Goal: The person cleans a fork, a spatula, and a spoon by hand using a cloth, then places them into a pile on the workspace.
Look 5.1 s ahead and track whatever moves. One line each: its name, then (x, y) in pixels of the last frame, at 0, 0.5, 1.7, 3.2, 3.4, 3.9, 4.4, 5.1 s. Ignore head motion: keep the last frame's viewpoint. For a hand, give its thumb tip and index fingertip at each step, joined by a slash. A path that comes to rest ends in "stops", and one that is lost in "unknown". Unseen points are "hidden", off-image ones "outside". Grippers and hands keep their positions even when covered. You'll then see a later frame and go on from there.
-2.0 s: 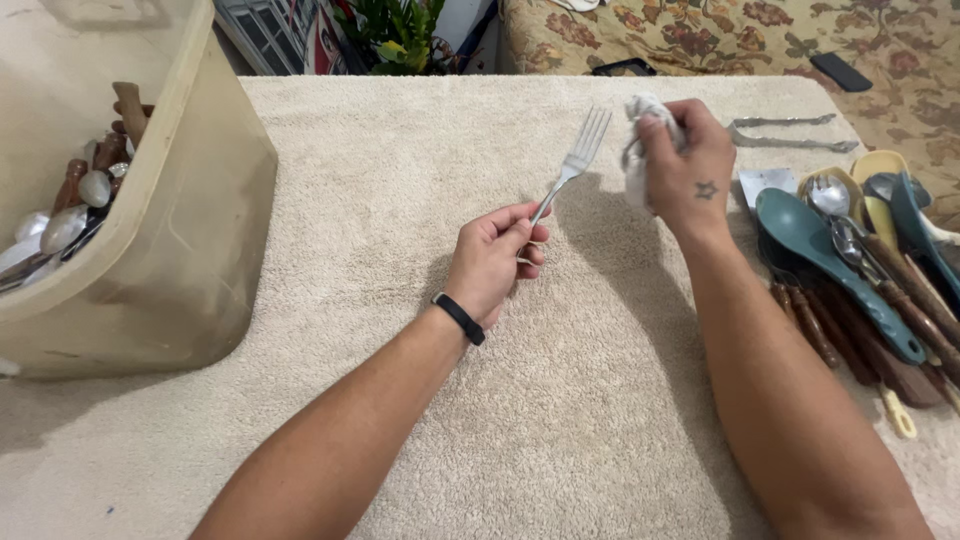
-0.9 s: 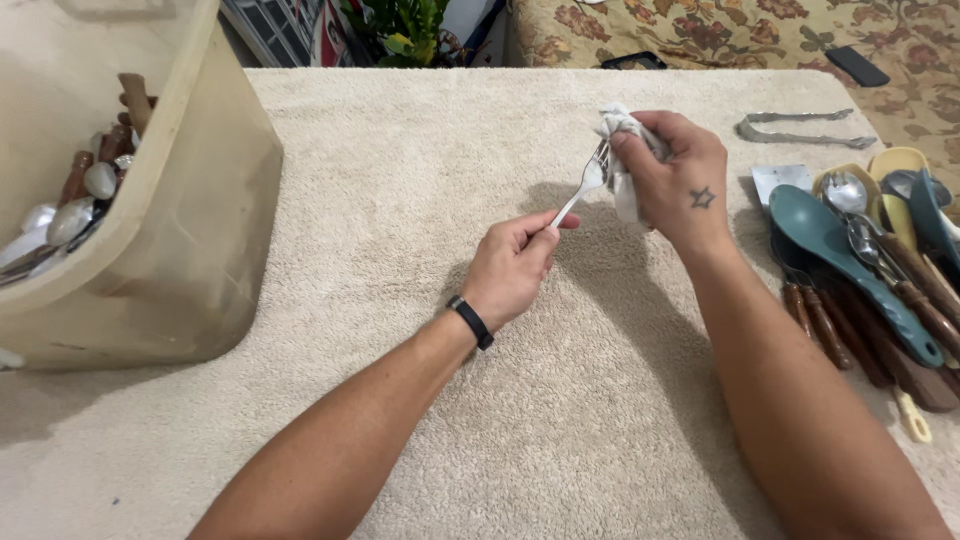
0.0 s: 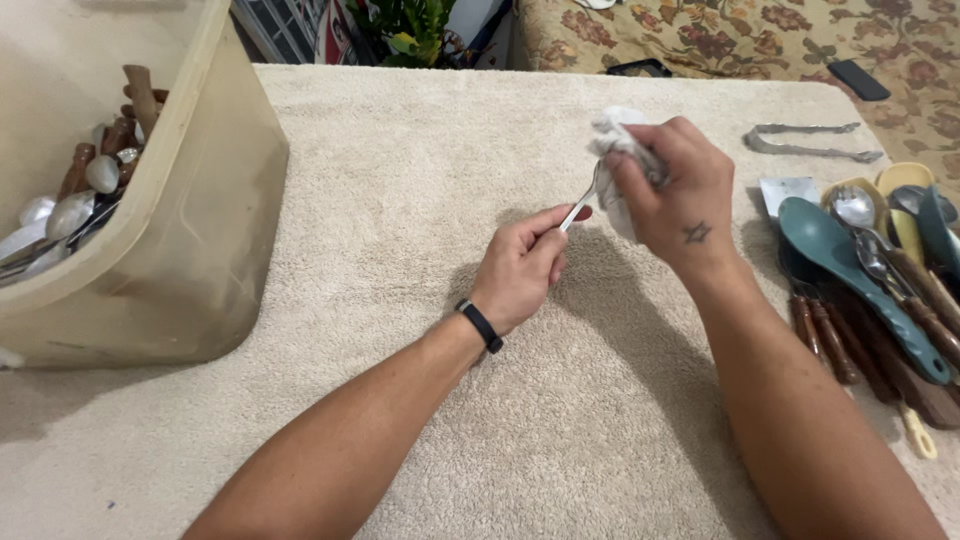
silver metal fork: (583, 199) (583, 199) (573, 210) (547, 198) (548, 197) (567, 207) (572, 208) (549, 197)
white cloth: (619, 162) (673, 152) (603, 187) (538, 251) (529, 282) (601, 167) (609, 181) (528, 258)
left hand: (563, 235)/(583, 213) (551, 236)/(577, 210) (559, 232)/(568, 210) (474, 178)/(553, 198) (463, 174)/(557, 200) (540, 200)/(569, 216) (525, 190)/(564, 216) (482, 186)/(558, 212)
right hand: (616, 150)/(625, 139) (675, 127)/(681, 123) (595, 178)/(601, 162) (531, 268)/(523, 255) (512, 291)/(510, 279) (586, 169)/(596, 162) (600, 168)/(606, 157) (524, 261)/(526, 260)

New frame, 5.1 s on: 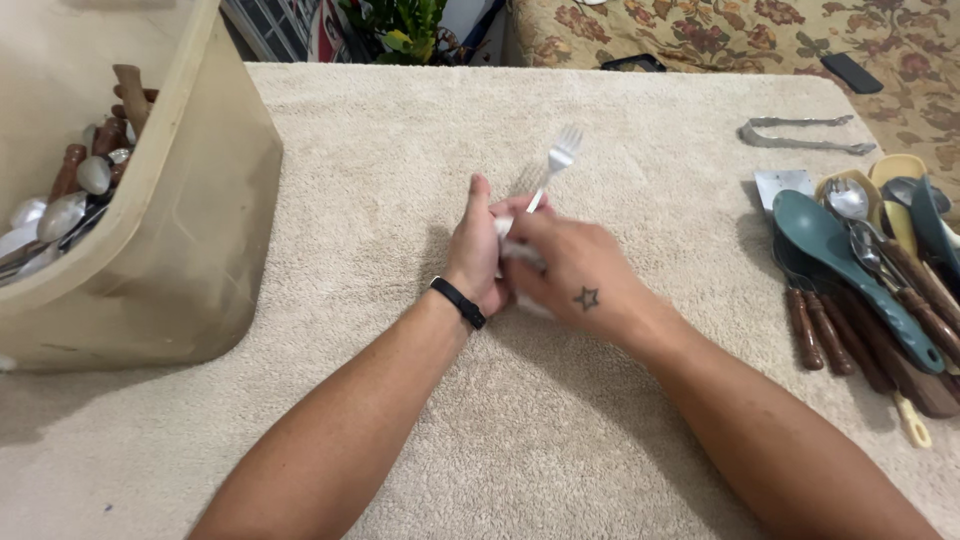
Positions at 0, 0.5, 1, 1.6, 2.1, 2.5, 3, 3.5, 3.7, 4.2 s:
silver metal fork: (538, 193) (566, 206) (562, 196) (566, 195) (560, 188) (569, 196) (567, 191) (585, 201) (592, 199) (569, 187)
white cloth: (519, 255) (588, 177) (640, 137) (610, 155) (604, 147) (582, 153) (639, 166) (626, 174) (638, 173) (597, 187)
left hand: (472, 184)/(548, 209) (550, 225)/(565, 216) (539, 225)/(556, 198) (545, 228)/(561, 202) (538, 220)/(555, 198) (551, 224)/(565, 206) (557, 232)/(560, 204) (557, 237)/(576, 214) (556, 238)/(574, 221) (542, 226)/(558, 210)
right hand: (515, 258)/(517, 257) (587, 161)/(590, 156) (646, 122)/(628, 129) (618, 155)/(616, 136) (609, 161)/(607, 152) (599, 154)/(594, 144) (658, 126)/(641, 121) (630, 129)/(626, 150) (654, 117)/(645, 143) (618, 143)/(587, 149)

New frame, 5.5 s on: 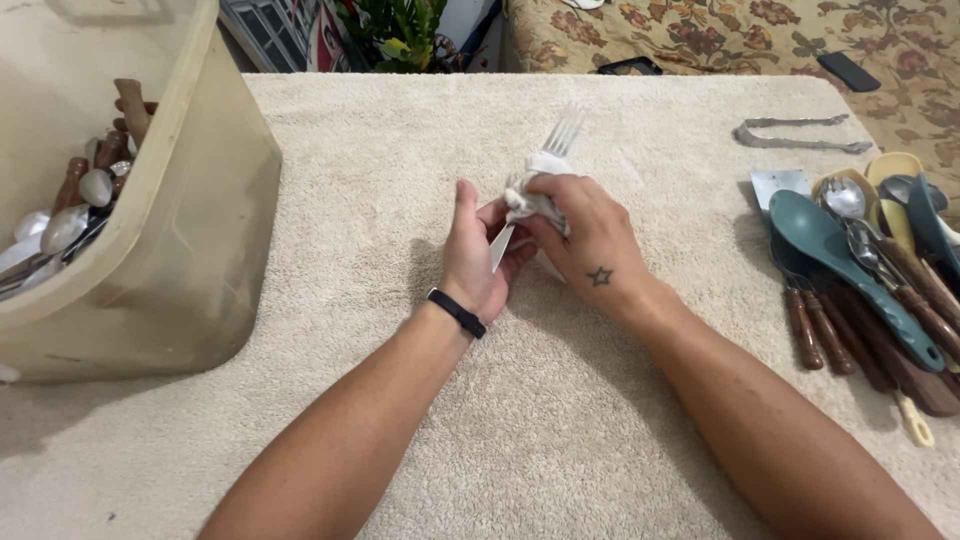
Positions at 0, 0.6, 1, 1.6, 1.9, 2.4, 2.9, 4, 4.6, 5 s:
silver metal fork: (533, 191) (538, 174) (558, 187) (559, 192) (547, 183) (549, 182) (564, 193) (558, 192) (571, 205) (558, 195)
white cloth: (537, 192) (514, 210) (589, 147) (623, 144) (630, 162) (533, 212) (637, 130) (608, 151) (638, 184) (594, 181)
left hand: (459, 186)/(532, 201) (455, 178)/(528, 203) (523, 199)/(544, 210) (500, 187)/(545, 214) (477, 182)/(535, 204) (497, 178)/(528, 207) (530, 221)/(544, 212) (529, 222)/(548, 203) (540, 232)/(558, 222) (505, 186)/(543, 214)
right hand: (527, 219)/(533, 190) (505, 235)/(510, 235) (580, 149)/(591, 136) (610, 137)/(622, 127) (623, 126)/(633, 100) (521, 221)/(526, 209) (639, 127)/(641, 118) (619, 146)/(618, 133) (642, 147)/(648, 141) (588, 166)/(594, 155)

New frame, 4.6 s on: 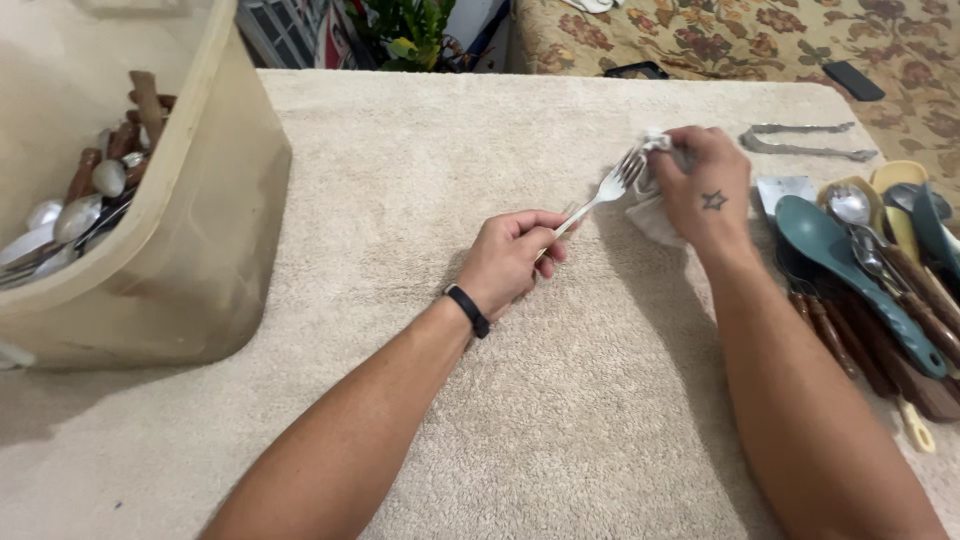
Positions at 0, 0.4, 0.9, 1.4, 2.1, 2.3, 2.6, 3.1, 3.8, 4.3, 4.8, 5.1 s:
silver metal fork: (585, 210) (573, 200) (548, 203) (561, 212) (571, 202) (585, 197) (582, 201) (590, 189) (556, 181) (581, 194) (551, 176) (579, 179)
white cloth: (653, 192) (609, 187) (528, 248) (583, 189) (606, 151) (627, 146) (676, 145) (607, 184) (620, 175) (616, 176) (559, 212) (584, 193)
left hand: (554, 236)/(572, 227) (521, 190)/(557, 218) (472, 181)/(549, 213) (550, 220)/(561, 231) (556, 230)/(572, 213) (564, 236)/(587, 230) (559, 237)/(585, 230) (562, 231)/(579, 219) (539, 225)/(562, 218) (555, 240)/(579, 237) (529, 222)/(539, 216) (549, 225)/(555, 232)
right hand: (657, 155)/(664, 149) (604, 172)/(610, 161) (516, 271)/(518, 263) (575, 184)/(580, 168) (597, 163)/(606, 148) (613, 153)/(622, 146) (683, 109)/(692, 110) (611, 147)/(602, 139) (641, 144)/(614, 148) (614, 148)/(610, 138) (572, 178)/(560, 187) (585, 156)/(570, 160)

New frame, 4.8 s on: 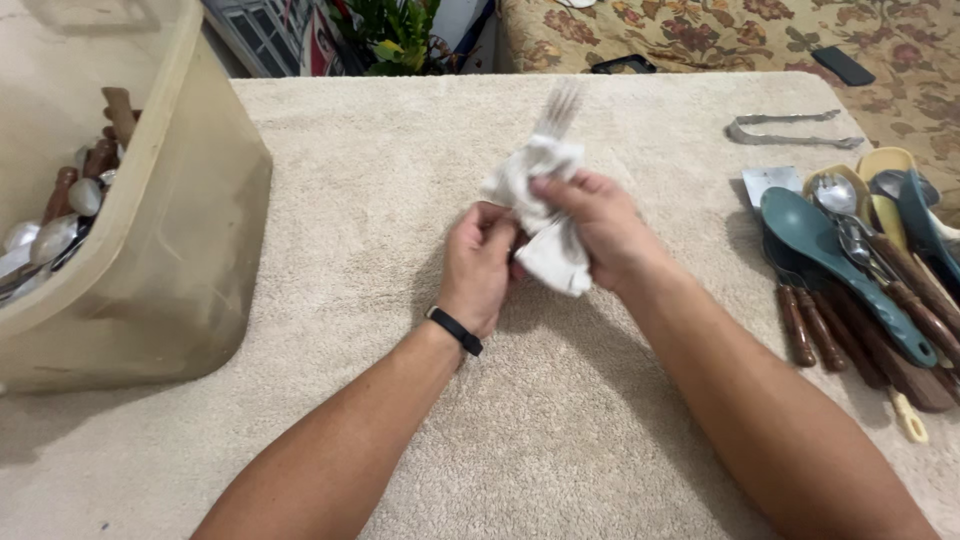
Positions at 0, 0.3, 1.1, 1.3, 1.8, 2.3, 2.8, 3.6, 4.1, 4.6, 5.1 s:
silver metal fork: (533, 172) (559, 175) (531, 170) (501, 187) (466, 172) (444, 156) (534, 151) (939, 279) (923, 283) (903, 253) (903, 253)
white cloth: (540, 210) (564, 190) (548, 225) (533, 245) (544, 284) (511, 310) stops
left hand: (512, 220)/(522, 214) (532, 223)/(538, 229) (505, 205)/(504, 197) (495, 173)/(502, 175) (438, 130)/(446, 139) (410, 97)/(387, 77) (468, 120)/(419, 73) (861, 225)/(836, 182) (841, 241)/(833, 172) (554, 214)/(561, 170) outside
right hand: (553, 174)/(542, 184) (564, 151)/(550, 157) (538, 190)/(525, 197) (516, 213)/(508, 219) (514, 269)/(512, 266) (502, 272)/(496, 169) (586, 206)/(578, 182) outside (951, 331)/(956, 325) (661, 142)/(680, 108) (5, 147)/outside

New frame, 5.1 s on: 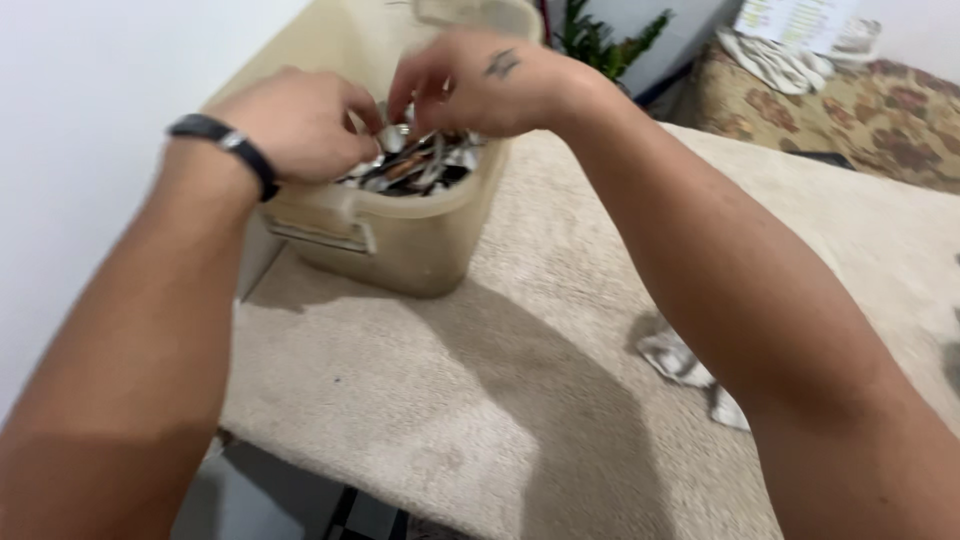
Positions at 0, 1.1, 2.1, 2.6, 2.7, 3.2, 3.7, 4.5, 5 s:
white cloth: (696, 372) (696, 372) (696, 372) (696, 372) (696, 372) (724, 359) (808, 313) (787, 287) (843, 261)
white rubber spatula: hidden hidden (437, 44) (796, 44) (834, 96) (724, 219) (726, 251) (720, 276) (746, 286)
left hand: (363, 145)/(372, 132) (374, 121)/(376, 125) (373, 15)/outside (718, 86)/(737, 63) (752, 143)/(771, 123) (692, 256)/(713, 238) (691, 286)/(705, 262) (717, 295)/(722, 281) (737, 303)/(749, 273)
right hand: (419, 117)/(401, 101) (431, 191)/(415, 195) outside unknown

